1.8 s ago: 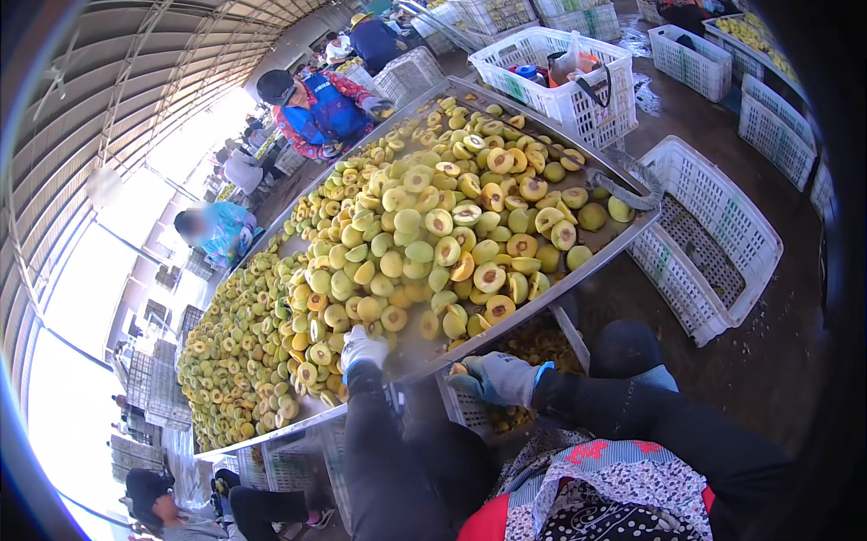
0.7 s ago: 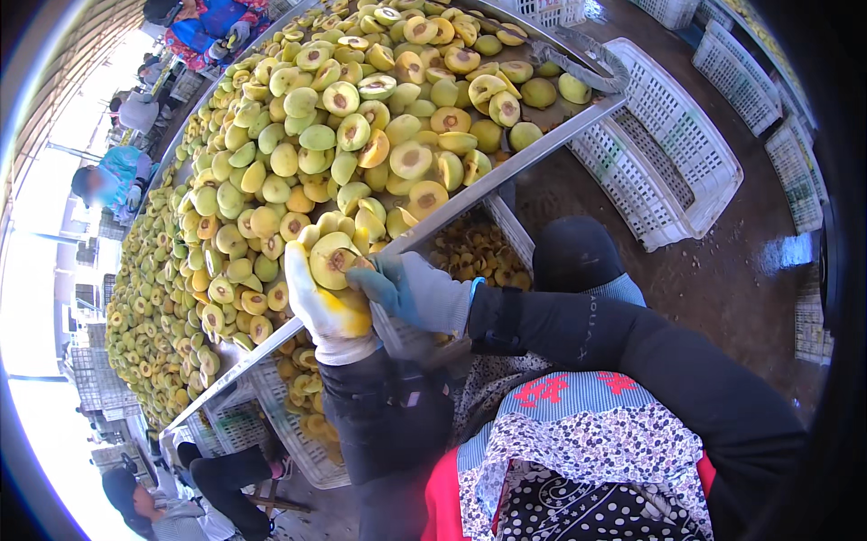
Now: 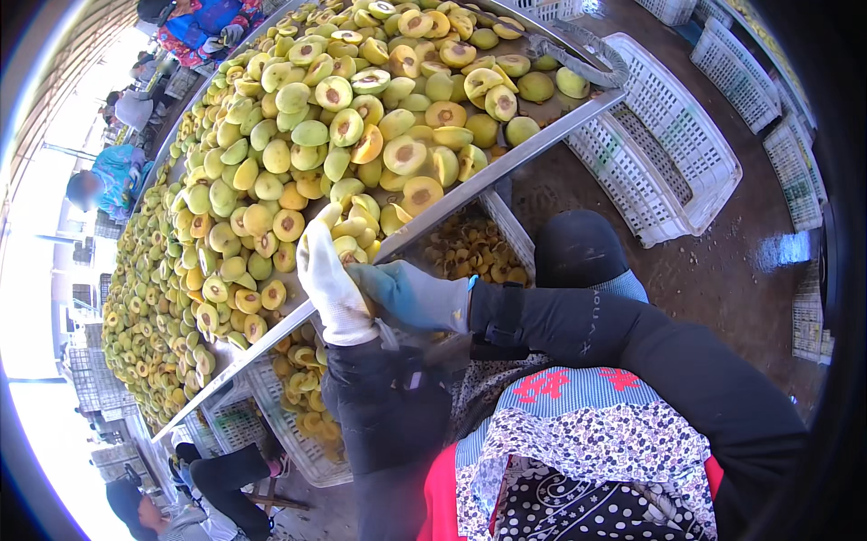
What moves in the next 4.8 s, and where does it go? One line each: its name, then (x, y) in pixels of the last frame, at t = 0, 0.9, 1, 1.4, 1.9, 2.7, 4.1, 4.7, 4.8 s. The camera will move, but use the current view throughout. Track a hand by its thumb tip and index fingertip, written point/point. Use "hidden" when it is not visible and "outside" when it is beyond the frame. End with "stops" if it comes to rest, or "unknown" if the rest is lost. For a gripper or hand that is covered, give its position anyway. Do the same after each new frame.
small metal pitting knife: hidden (364, 267) (360, 264) (363, 265) (381, 224) (364, 242) (357, 254) (385, 293) (390, 289)
yellow-green peach half: (345, 252) (218, 338) hidden hidden hidden hidden hidden hidden hidden
yellow-green peach half: hidden hidden hidden hidden (361, 231) (339, 241) (349, 240) (372, 258) (374, 254)
left hand: (313, 225)/(332, 210) (229, 315)/(225, 310) (234, 292)/(225, 285) (312, 228)/(289, 216) (326, 213)/(348, 206) (302, 228)/(326, 208) (327, 247)/(328, 198) (344, 219)/(384, 237) (341, 218)/(381, 232)
right hand: (347, 274)/(351, 298) (379, 267)/(406, 320) (380, 272)/(398, 318) (374, 276)/(382, 304) (365, 237)/(365, 239) (354, 258)/(361, 263) (373, 272)/(369, 294) (380, 263)/(407, 309) (384, 261)/(410, 310)

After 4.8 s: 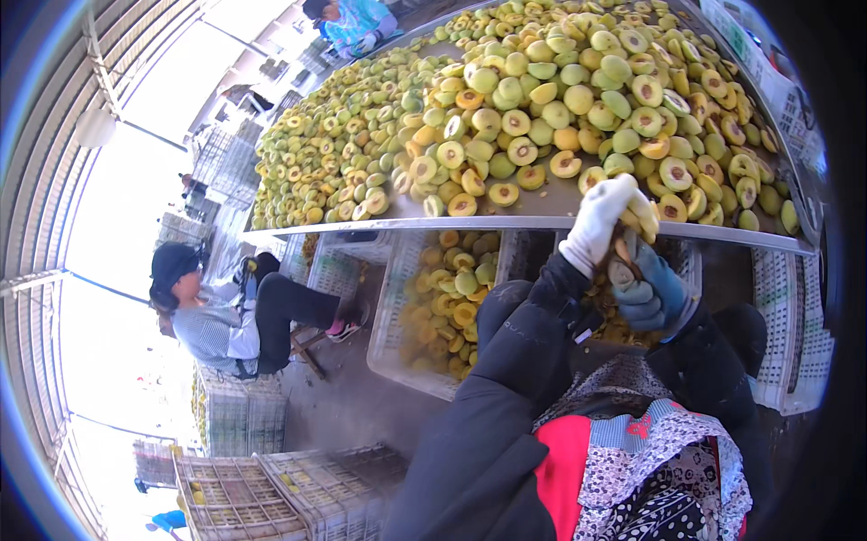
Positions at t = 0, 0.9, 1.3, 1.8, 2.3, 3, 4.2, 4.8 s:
small metal pitting knife: (623, 252) (626, 219) (626, 206) (614, 204) (600, 212) (594, 226) (599, 222) (607, 217)
yellow-green peach half: hidden hidden (548, 161) (593, 195) (587, 198) (603, 208) hidden hidden
yellow-green peach half: hidden hidden hidden hidden hidden hidden (521, 177) (593, 202)
left hand: (629, 177)/(645, 209) (478, 66)/(481, 54) (559, 168)/(535, 160) (582, 171)/(581, 162) (570, 168)/(592, 162) (595, 175)/(611, 185) (536, 185)/(511, 178) (583, 170)/(600, 175)
right hand: (633, 229)/(626, 278) (603, 221)/(599, 273) (634, 207)/(618, 250) (609, 209)/(597, 216) (594, 218)/(591, 226) (585, 233)/(570, 230) (603, 227)/(586, 270) (602, 219)/(597, 236)

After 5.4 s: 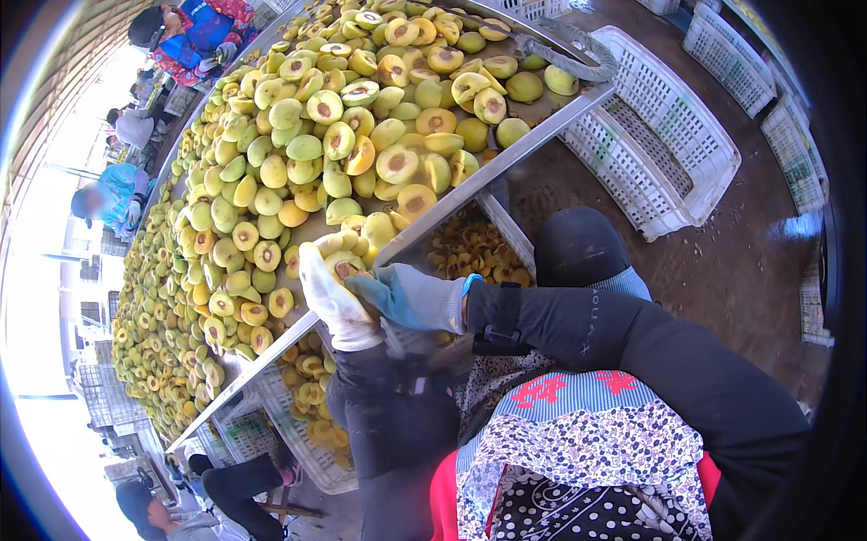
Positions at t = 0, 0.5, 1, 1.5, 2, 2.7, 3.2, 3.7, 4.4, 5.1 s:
small metal pitting knife: (356, 273) (361, 280) (364, 278) (367, 275) (359, 259) (377, 206) (368, 214) (358, 246) (362, 260) hidden
yellow-green peach half: hidden hidden hidden hidden hidden (286, 240) (316, 234) (334, 254) (339, 263) (355, 259)
left hand: (312, 252)/(335, 242) (310, 238)/(344, 242) (317, 262)/(334, 266) (277, 273)/(266, 273) (283, 260)/(277, 245) (308, 226)/(301, 233) (312, 227)/(315, 217) (305, 243)/(317, 220) (303, 254)/(318, 222) (329, 257)/(345, 238)
right hand: (353, 290)/(357, 295) (364, 274)/(387, 315) (358, 301)/(372, 331) (367, 288)/(371, 288) (366, 270)/(379, 276) (376, 221)/(375, 238) (370, 225)/(372, 239) (353, 262)/(367, 267) (353, 275)/(362, 283) (366, 293)/(358, 293)

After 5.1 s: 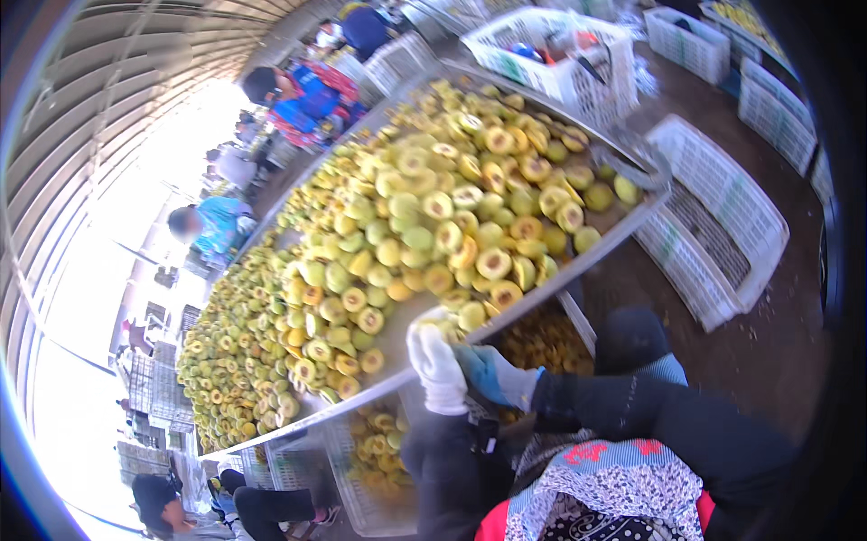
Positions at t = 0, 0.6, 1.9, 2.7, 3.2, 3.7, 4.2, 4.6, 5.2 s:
yellow-green peach half: hidden hidden hidden hidden (429, 330) (435, 342) (447, 349) (317, 380) hidden
left hand: (426, 328)/(440, 315) (439, 311)/(455, 303) (414, 319)/(443, 322) (361, 342)/(342, 340) (417, 316)/(417, 304) (410, 325)/(434, 318) (414, 317)/(442, 340) (329, 369)/(320, 367) (396, 290)/(382, 287)
right hand: (450, 361)/(442, 361) (463, 333)/(456, 378) (447, 365)/(461, 398) (451, 347)/(456, 378) (449, 345)/(456, 353) (439, 357)/(445, 364) (447, 364)/(468, 403) (462, 351)/(477, 384) (446, 353)/(448, 379)

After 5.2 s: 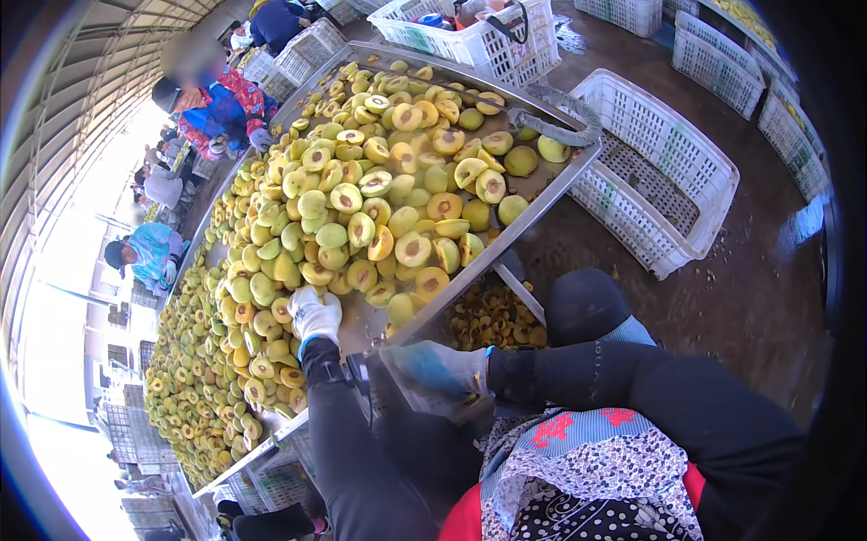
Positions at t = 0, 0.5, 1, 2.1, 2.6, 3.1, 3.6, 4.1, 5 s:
small metal pitting knife: hidden (386, 321) (385, 337) hidden (395, 357) (377, 328) (386, 323) (391, 329) hidden
yellow-green peach half: hidden (364, 316) (369, 335) (298, 398) hidden hidden hidden hidden hidden
yellow peach half: hidden hidden hidden hidden (310, 336) (346, 329) (367, 322) (375, 321) (390, 317)
left hand: (328, 294)/(315, 292) (357, 317)/(350, 292) (340, 323)/(356, 308) (294, 381)/(284, 377) (322, 339)/(300, 341) (329, 318)/(329, 307) (328, 318)/(350, 289) (340, 320)/(356, 297) (360, 303)/(380, 289)
right hand: (386, 353)/(394, 378) (379, 334)/(390, 344) (379, 352)/(390, 356) (411, 379)/(430, 387) (397, 365)/(410, 360) (373, 343)/(379, 351) (383, 334)/(392, 340) (384, 344)/(386, 346) (394, 343)/(388, 344)

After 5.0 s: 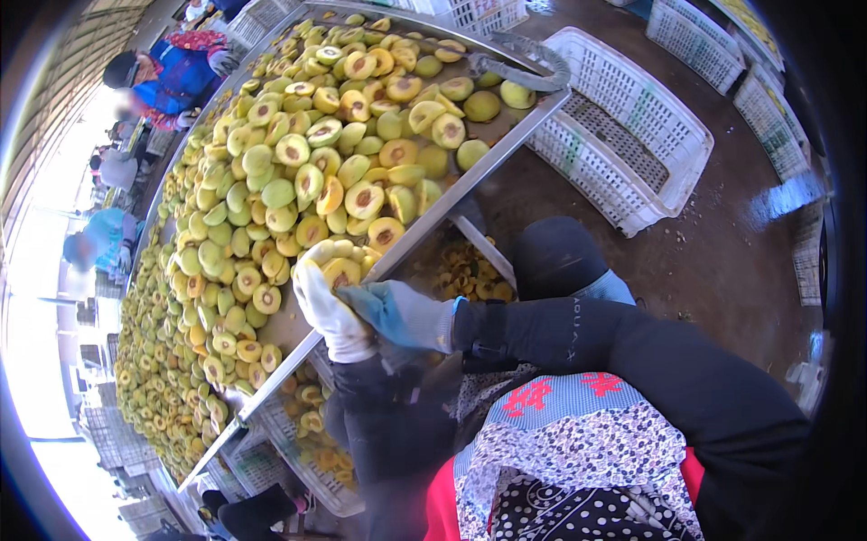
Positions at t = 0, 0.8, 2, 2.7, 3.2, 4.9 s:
small metal pitting knife: hidden (343, 256) (343, 292) (344, 300) (345, 303) (339, 310)
yellow peach half: (341, 276) (242, 384) hidden hidden hidden hidden
orange-yellow peach half: hidden (317, 307) (318, 299) (324, 299) (327, 298) (249, 391)
left hand: (307, 263)/(329, 246) (229, 369)/(226, 363) (272, 290)/(301, 263) (296, 284)/(303, 272) (299, 287)/(309, 277) (212, 374)/(209, 374)
right hand: (349, 306)/(343, 308) (347, 265)/(349, 300) (335, 306)/(356, 314) (333, 314)/(356, 324) (342, 317)/(350, 321) (354, 306)/(377, 353)

